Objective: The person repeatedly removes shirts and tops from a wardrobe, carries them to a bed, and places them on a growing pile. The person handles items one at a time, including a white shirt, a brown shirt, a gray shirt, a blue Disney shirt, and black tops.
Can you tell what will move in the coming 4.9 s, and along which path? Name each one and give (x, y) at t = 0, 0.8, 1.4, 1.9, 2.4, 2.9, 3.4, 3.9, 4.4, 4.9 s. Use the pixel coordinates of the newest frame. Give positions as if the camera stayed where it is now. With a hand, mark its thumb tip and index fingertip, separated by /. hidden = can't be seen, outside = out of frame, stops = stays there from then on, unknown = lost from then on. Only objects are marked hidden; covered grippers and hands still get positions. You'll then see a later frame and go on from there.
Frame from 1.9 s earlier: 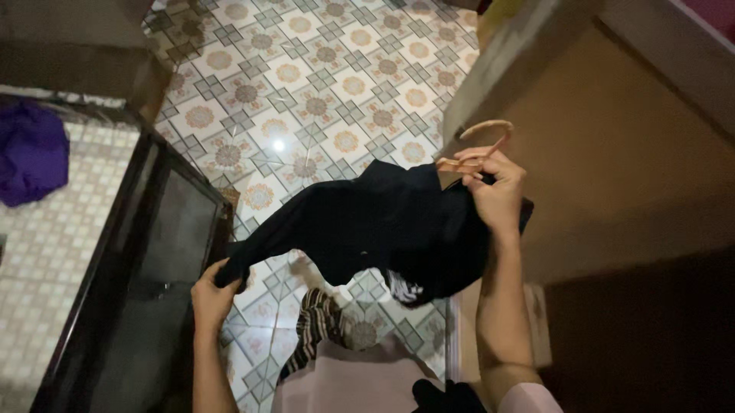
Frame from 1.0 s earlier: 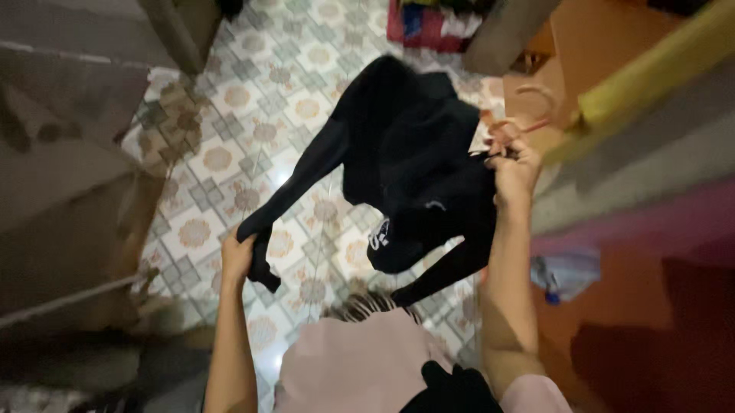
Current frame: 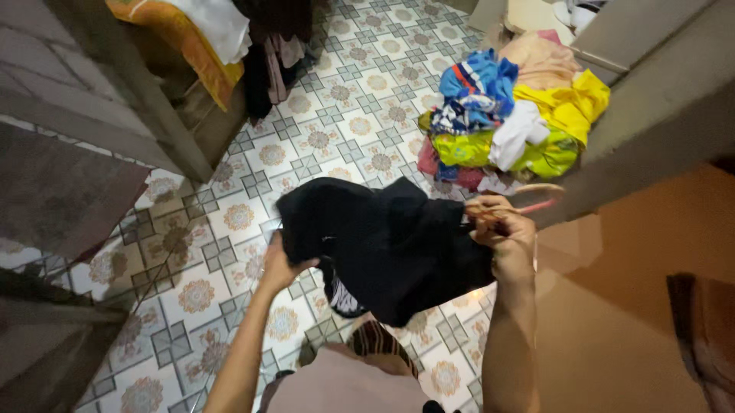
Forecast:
black printed hoodie on peach hanger: (390, 247) (349, 16) outside outside outside outside outside outside outside hidden
left hand: (314, 265)/(289, 240) (303, 85)/(297, 91) outside outside outside outside outside (275, 24)/(270, 49) (275, 66)/(272, 95) (248, 154)/(260, 183)
right hand: (476, 222)/(473, 211) outside outside outside outside outside outside outside (188, 47)/(175, 52) (112, 174)/(106, 186)

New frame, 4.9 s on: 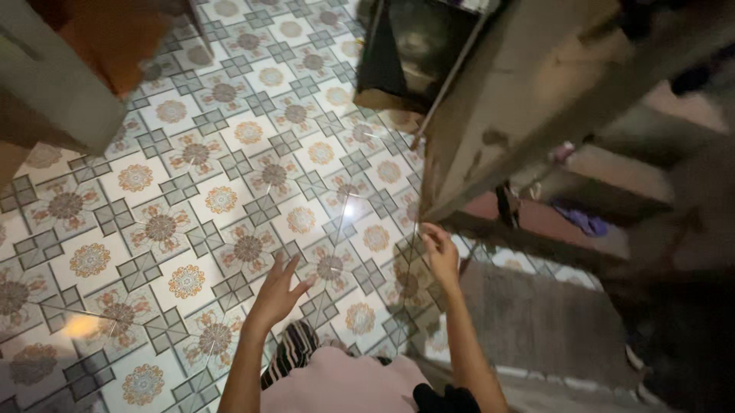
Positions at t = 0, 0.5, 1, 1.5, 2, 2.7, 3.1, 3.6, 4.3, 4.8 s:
left hand: (309, 283)/(294, 257) (273, 138)/(259, 121) (300, 12)/outside outside outside outside outside outside outside outside
right hand: (424, 239)/(424, 228) (379, 103)/(377, 97) (388, 11)/(387, 7) outside outside outside outside outside outside outside

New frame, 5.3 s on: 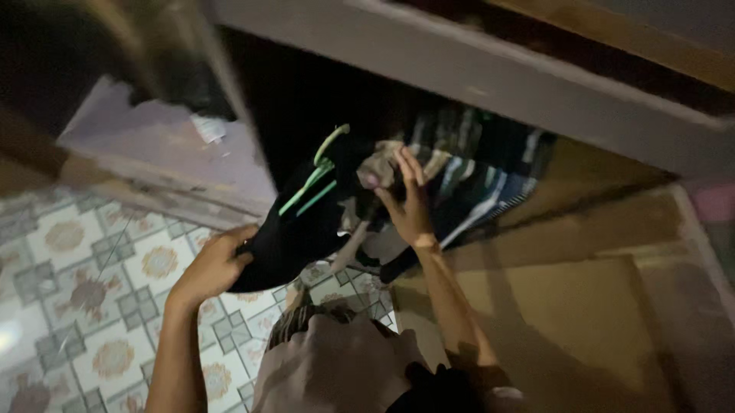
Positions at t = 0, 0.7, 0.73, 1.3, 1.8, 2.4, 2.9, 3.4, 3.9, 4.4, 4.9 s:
black collared shirt on green hanger: (296, 235) (128, 317) (108, 319) outside outside outside outside outside outside outside outside
left hand: (248, 257)/(261, 231) outside outside outside outside unknown
right hand: (381, 190)/(392, 161) (62, 217)/(53, 206) (45, 214)/(38, 204) outside outside outside unknown

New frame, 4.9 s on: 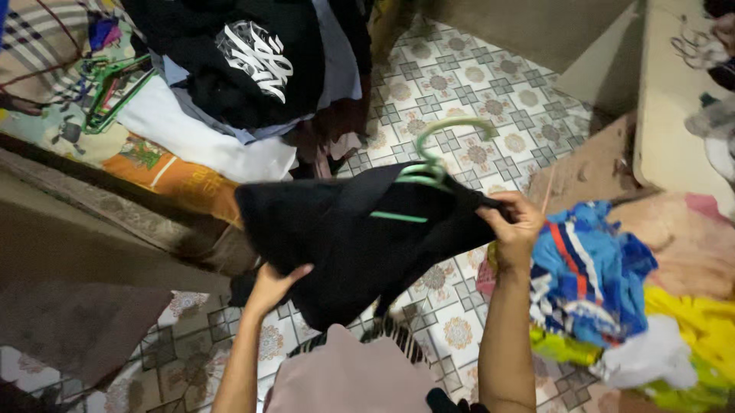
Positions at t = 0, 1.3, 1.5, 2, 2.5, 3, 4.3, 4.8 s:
black collared shirt on green hanger: (350, 241) outside outside (299, 51) (294, 52) (294, 52) hidden hidden
left hand: (306, 271)/(297, 256) outside outside outside outside (309, 34)/(287, 31) (324, 332)/(330, 386) outside
right hand: (481, 212)/(489, 203) outside outside outside outside outside (198, 336)/(175, 353) outside

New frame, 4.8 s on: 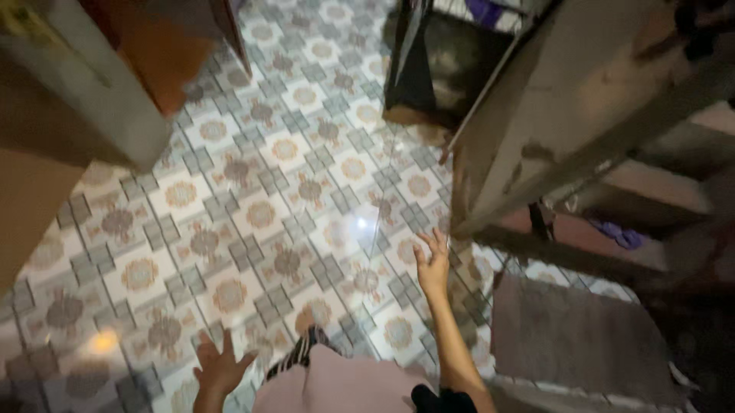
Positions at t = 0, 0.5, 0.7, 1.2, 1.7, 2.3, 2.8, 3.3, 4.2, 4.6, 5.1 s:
left hand: (261, 348)/(228, 323) (324, 155)/(309, 127) (321, 119)/(306, 96) (285, 73)/(262, 60) outside outside outside outside outside outside outside
right hand: (415, 247)/(418, 234) (396, 150)/(400, 138) (406, 94)/(409, 84) (367, 1)/outside outside outside outside outside outside outside outside

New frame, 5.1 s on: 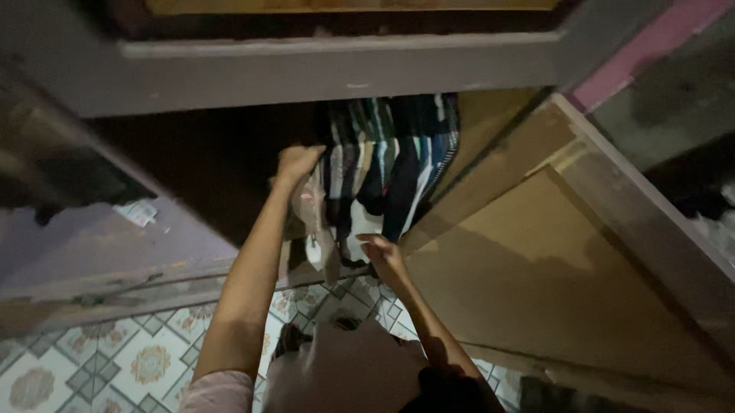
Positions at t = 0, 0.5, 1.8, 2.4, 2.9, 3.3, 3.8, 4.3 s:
tan jacket on black hanger: (312, 212) (274, 253) outside outside outside outside outside outside
left hand: (318, 146)/(309, 158) (251, 262)/(252, 241) outside outside outside outside unknown
right hand: (368, 245)/(362, 237) (358, 237)/(353, 228) outside outside unknown

